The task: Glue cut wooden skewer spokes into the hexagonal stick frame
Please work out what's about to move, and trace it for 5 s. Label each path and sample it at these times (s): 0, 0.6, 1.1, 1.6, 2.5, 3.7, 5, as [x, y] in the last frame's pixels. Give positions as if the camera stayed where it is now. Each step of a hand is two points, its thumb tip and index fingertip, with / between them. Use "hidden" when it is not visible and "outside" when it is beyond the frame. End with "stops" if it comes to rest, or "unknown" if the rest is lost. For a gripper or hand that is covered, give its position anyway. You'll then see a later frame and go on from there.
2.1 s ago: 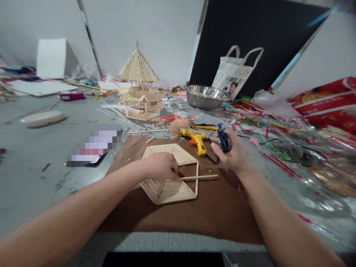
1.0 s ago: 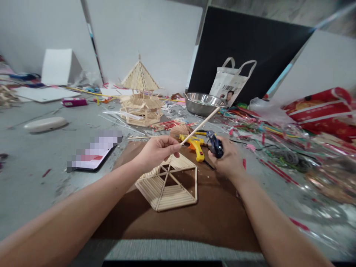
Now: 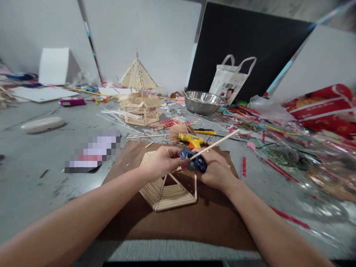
left hand: [193, 160]/[189, 164] [192, 161]/[189, 163] [190, 164]/[189, 164] [183, 161]/[187, 164] [184, 163]/[182, 170] [186, 163]/[186, 170] [187, 166]/[184, 174]
right hand: [193, 168]/[191, 154] [194, 168]/[191, 158] [197, 168]/[194, 160] [196, 166]/[193, 156] [198, 171]/[194, 161] [199, 168]/[193, 159] [195, 170]/[191, 162]

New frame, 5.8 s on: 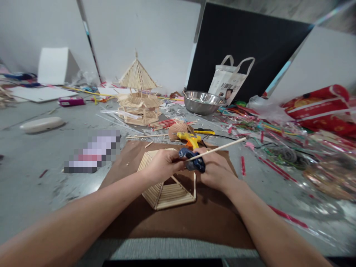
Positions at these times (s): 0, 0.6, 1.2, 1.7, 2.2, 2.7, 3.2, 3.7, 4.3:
long wooden skewer: [216, 149] [215, 150] [216, 149] [217, 152] [214, 146] [210, 141] [215, 146] [216, 146] [214, 142]
right hand: [198, 167]/[196, 163] [198, 169]/[193, 161] [198, 168]/[193, 161] [196, 168]/[193, 161] [198, 168]/[192, 159] [197, 168]/[192, 156] [197, 168]/[192, 155] [197, 169]/[192, 158] [200, 168]/[194, 158]

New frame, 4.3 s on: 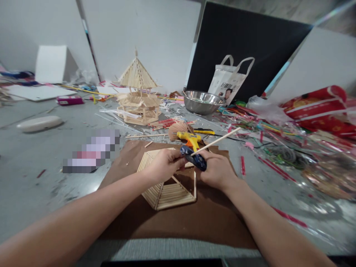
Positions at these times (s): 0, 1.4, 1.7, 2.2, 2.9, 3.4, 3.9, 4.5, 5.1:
blue-handled cutting shears: [195, 158] [219, 139] [218, 143] [217, 146] [217, 146] [217, 146] [225, 138] [197, 158] [195, 159]
long wooden skewer: [215, 142] [213, 159] stops
short wooden skewer piece: hidden [178, 175] [176, 180] [173, 182] [173, 182] [173, 181] [182, 157] [188, 159] [189, 160]
left hand: [185, 160]/[182, 169] [177, 177]/[172, 177] [175, 180]/[171, 182] [174, 183]/[170, 182] [175, 184]/[169, 183] [173, 184]/[168, 183] [181, 159]/[179, 162] [187, 160]/[188, 162] [188, 161]/[187, 163]
right hand: [200, 168]/[194, 158] [214, 146]/[223, 142] [211, 149]/[223, 147] [213, 153]/[224, 150] [213, 153]/[223, 151] [212, 152]/[224, 151] [219, 146]/[224, 133] [195, 165]/[194, 151] [195, 166]/[194, 156]

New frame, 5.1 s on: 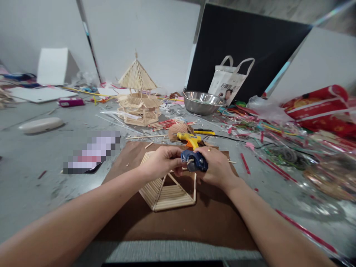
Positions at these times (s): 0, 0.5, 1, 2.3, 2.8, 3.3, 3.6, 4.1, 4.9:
blue-handled cutting shears: [195, 160] [196, 160] [196, 160] [212, 145] [208, 147] [207, 147] [207, 147] [211, 147] [234, 157]
short wooden skewer piece: [189, 161] [188, 160] hidden [178, 173] [176, 179] [172, 182] [172, 182] [172, 183] hidden
left hand: [188, 162]/[187, 164] [189, 161]/[187, 165] [187, 163]/[185, 170] [176, 178]/[174, 177] [173, 183]/[173, 181] [172, 183]/[170, 184] stops
right hand: [195, 167]/[194, 157] [195, 168]/[194, 157] [196, 167]/[195, 160] [209, 150]/[212, 146] [206, 151]/[210, 147] [206, 152]/[210, 147] [206, 152]/[209, 147] [207, 152]/[219, 150] [205, 146]/[204, 141]

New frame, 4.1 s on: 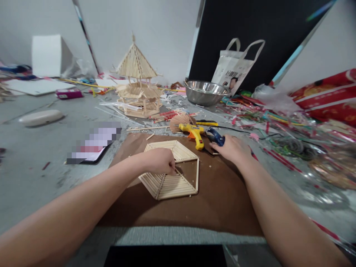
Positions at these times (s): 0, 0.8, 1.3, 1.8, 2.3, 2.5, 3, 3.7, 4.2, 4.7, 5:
blue-handled cutting shears: [216, 136] [242, 148] stops
yellow hot glue gun: [194, 131] [194, 131] [198, 131] [205, 127] [207, 134] [209, 137] [204, 143] [205, 143] [204, 142] [205, 142] [209, 138]
short wooden skewer piece: [175, 174] hidden hidden [171, 161] [169, 136] [168, 133] [170, 134] stops
left hand: [175, 174]/[172, 174] [176, 174]/[173, 174] [174, 172]/[171, 172] [170, 165]/[167, 165] [172, 134]/[167, 139] [170, 131]/[164, 135] [170, 131]/[163, 136] [171, 130]/[164, 136] [171, 130]/[163, 136] [172, 131]/[163, 137] [173, 132]/[166, 139]
right hand: [210, 143]/[223, 141] [209, 137]/[208, 132] [205, 140]/[202, 137] [211, 146]/[207, 138] [205, 149]/[203, 145] [200, 148]/[202, 143] [200, 152]/[202, 143] [201, 150]/[205, 140] [199, 151]/[202, 141] [201, 146]/[199, 140] [199, 149]/[199, 140]

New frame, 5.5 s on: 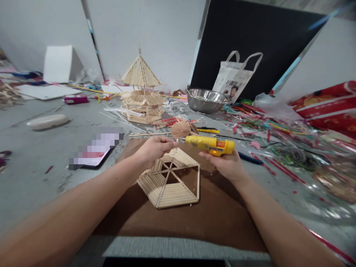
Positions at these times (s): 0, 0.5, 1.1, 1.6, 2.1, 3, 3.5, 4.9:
short wooden skewer piece: [177, 143] [177, 143] [175, 171] [174, 182] stops
left hand: [179, 144]/[175, 148] [180, 144]/[175, 148] [176, 170]/[175, 172] [176, 180]/[174, 180] stops

